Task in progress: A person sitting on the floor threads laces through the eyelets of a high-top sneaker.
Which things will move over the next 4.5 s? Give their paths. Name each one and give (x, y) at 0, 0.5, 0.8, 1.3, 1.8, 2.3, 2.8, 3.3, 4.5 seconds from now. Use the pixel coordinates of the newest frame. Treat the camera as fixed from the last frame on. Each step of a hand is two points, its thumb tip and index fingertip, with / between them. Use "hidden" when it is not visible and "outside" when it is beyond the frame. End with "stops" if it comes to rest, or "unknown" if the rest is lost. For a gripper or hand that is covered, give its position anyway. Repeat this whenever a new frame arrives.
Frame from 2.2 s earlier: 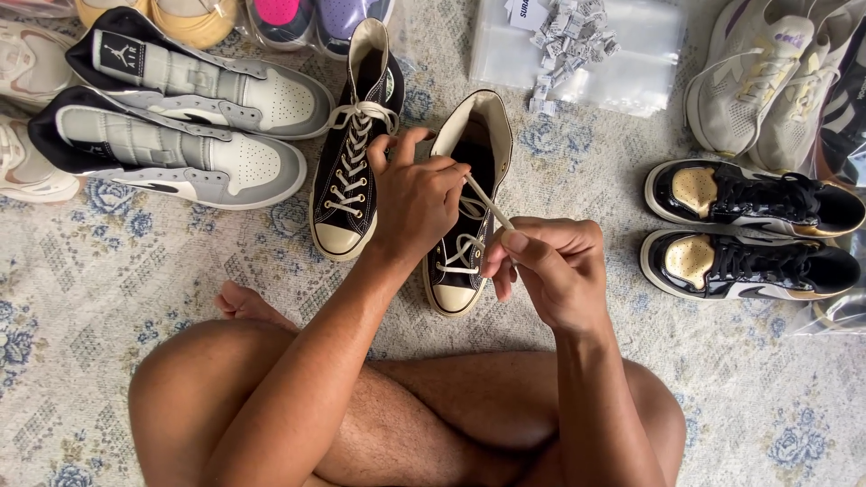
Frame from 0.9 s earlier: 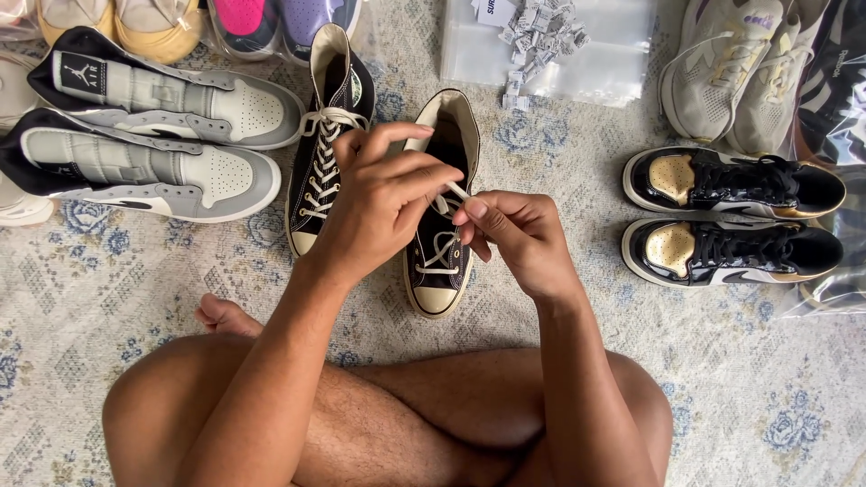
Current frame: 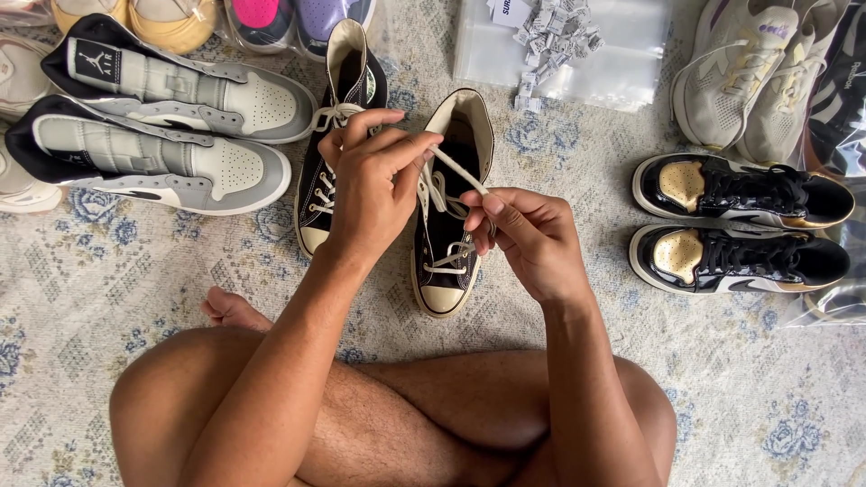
off-white shoelace: (453, 199) (457, 202) (459, 201) (470, 221) (477, 222) (480, 228) (474, 224) stops
left hand: (428, 147)/(443, 141) (430, 147)/(448, 140) (435, 152)/(454, 142) (473, 183)/(497, 179) (477, 186)/(500, 185) (478, 190)/(502, 186) (469, 181)/(495, 177) (466, 175)/(488, 168) (471, 182)/(483, 182)
right hand: (493, 199)/(474, 203) (483, 201)/(471, 207) (500, 189)/(487, 201) (510, 204)/(479, 211) (511, 201)/(493, 207) (508, 203)/(491, 210) (510, 209)/(497, 215) (502, 214)/(488, 225) (479, 206)/(501, 188)

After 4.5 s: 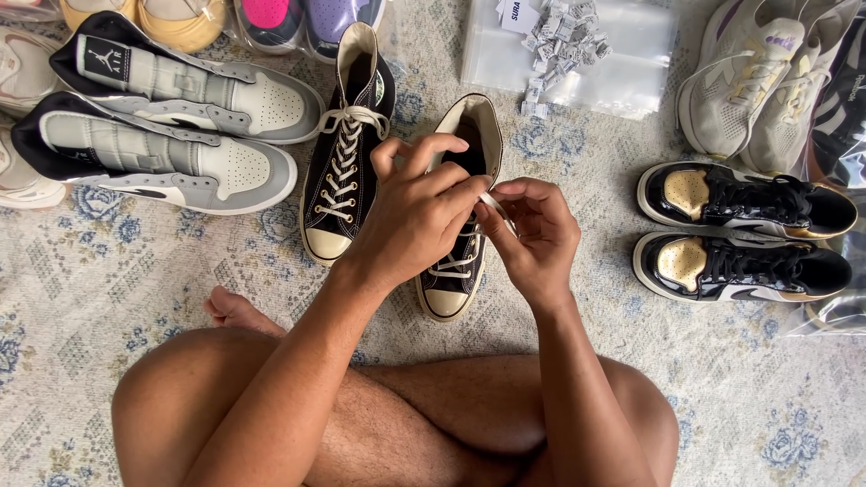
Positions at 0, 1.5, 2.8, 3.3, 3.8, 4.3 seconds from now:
left hand: (475, 184)/(487, 185) (475, 188)/(483, 190) (469, 192)/(487, 194) (472, 197)/(488, 198) (482, 204)/(487, 194) (475, 197)/(488, 192)
right hand: (483, 209)/(505, 191) (485, 207)/(495, 202) (494, 205)/(496, 203) (504, 210)/(502, 203) (491, 210)/(491, 222) (488, 220)/(494, 215)

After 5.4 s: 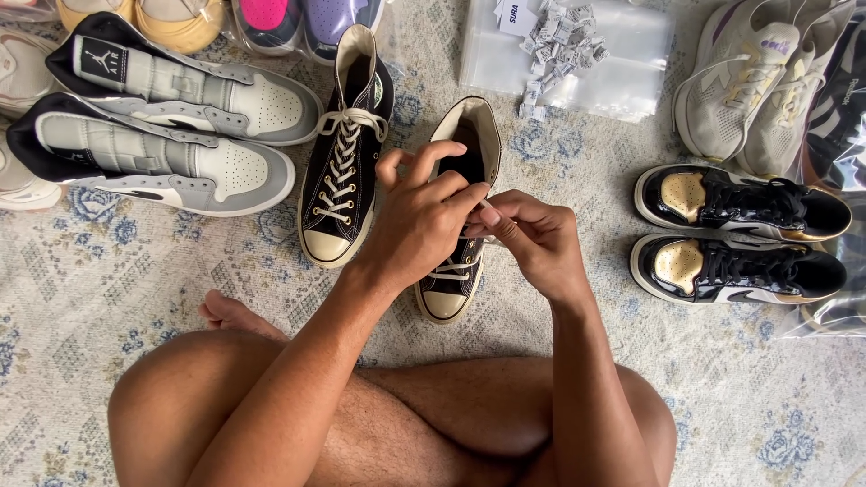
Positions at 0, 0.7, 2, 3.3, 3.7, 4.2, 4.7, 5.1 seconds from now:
off-white shoelace: (474, 233) (469, 229) (460, 236) (462, 231) (457, 229) (454, 226) (456, 220) (455, 218)
left hand: (467, 195)/(488, 190) (463, 189)/(482, 183) (450, 212)/(479, 173) (457, 186)/(476, 189) (453, 172)/(470, 174) (448, 170)/(463, 170) (448, 193)/(460, 124) (473, 311)/(411, 199)
right hand: (484, 212)/(476, 223) (492, 221)/(477, 236) (470, 237)/(454, 251) (466, 231)/(458, 243) (462, 234)/(457, 245) (456, 241)/(454, 250) (466, 228)/(460, 244) (470, 226)/(463, 243)

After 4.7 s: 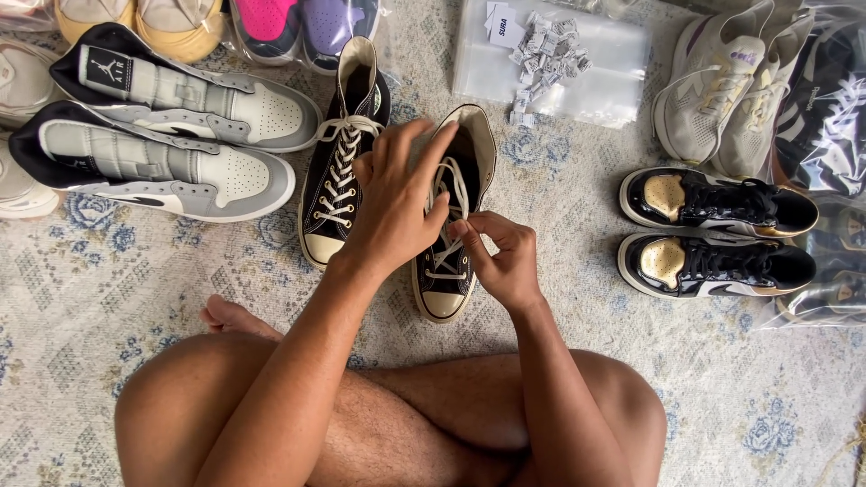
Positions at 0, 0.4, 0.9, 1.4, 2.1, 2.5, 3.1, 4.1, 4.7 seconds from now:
off-white shoelace: (452, 216) (451, 215) (456, 213) (453, 219) (456, 233) (454, 240) (470, 230) (470, 234) (458, 208)
left hand: (443, 192)/(454, 125) (468, 306)/(406, 199) (454, 295)/(409, 206) (423, 211)/(410, 203) (476, 189)/(480, 194) (487, 183)/(490, 194) (487, 187)/(491, 188) (487, 189)/(491, 187) (439, 299)/(399, 232)
right hand: (462, 224)/(456, 239) (465, 222)/(458, 239) (480, 213)/(467, 222) (461, 216)/(459, 227) (465, 217)/(459, 222) (467, 218)/(461, 222) (459, 233)/(454, 234) (444, 257)/(444, 267) (452, 259)/(449, 269)

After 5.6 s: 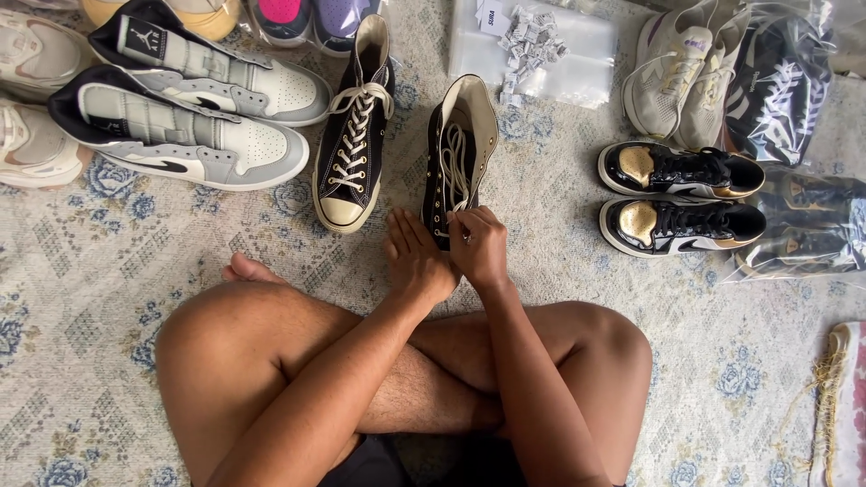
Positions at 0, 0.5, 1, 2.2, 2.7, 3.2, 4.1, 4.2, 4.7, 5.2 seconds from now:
off-white shoelace: (455, 173) (449, 173) (450, 174) (452, 184) (459, 186) (466, 204) (465, 233) (451, 231) stops
left hand: (450, 259)/(409, 212) (442, 225)/(439, 192) (436, 218)/(440, 206) (450, 205)/(445, 205) (460, 197)/(455, 196) (449, 153)/(448, 167) (372, 135)/(364, 146) (381, 164)/(349, 172) (430, 215)/(419, 216) (428, 226)/(418, 212)
right hand: (454, 213)/(454, 226) (450, 208)/(452, 221) (449, 211)/(449, 221) (463, 214)/(465, 195) (466, 209)/(472, 191) (508, 196)/(523, 199) (683, 215)/(682, 227) (582, 192)/(581, 194) (457, 239)/(463, 227) (467, 235)/(468, 236)

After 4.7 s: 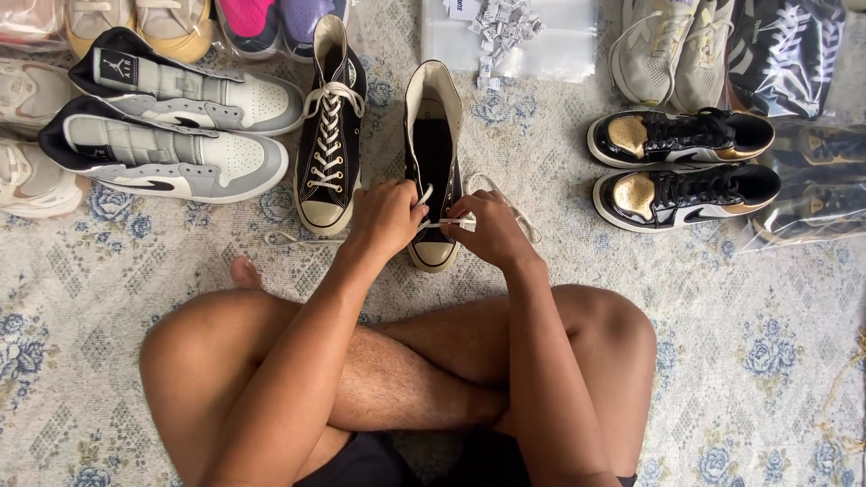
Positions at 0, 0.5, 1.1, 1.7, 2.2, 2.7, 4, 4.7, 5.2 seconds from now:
off-white shoelace: (444, 222) (442, 223) (439, 225) (451, 222) (465, 220) (462, 220) (451, 224) stops
left hand: (421, 210)/(410, 211) (420, 221)/(409, 208) (423, 227)/(420, 225) (436, 248)/(435, 250) (443, 258)/(412, 203) (438, 229)/(401, 202) (415, 235)/(399, 223) (387, 260)/(389, 267) (422, 228)/(411, 205)
right hand: (446, 232)/(452, 219) (457, 227)/(460, 227) (435, 221)/(437, 219) (433, 222)/(429, 223) (416, 227)/(414, 229) (412, 223)/(410, 223) (472, 201)/(496, 180) (474, 247)/(482, 222) (453, 244)/(460, 227)

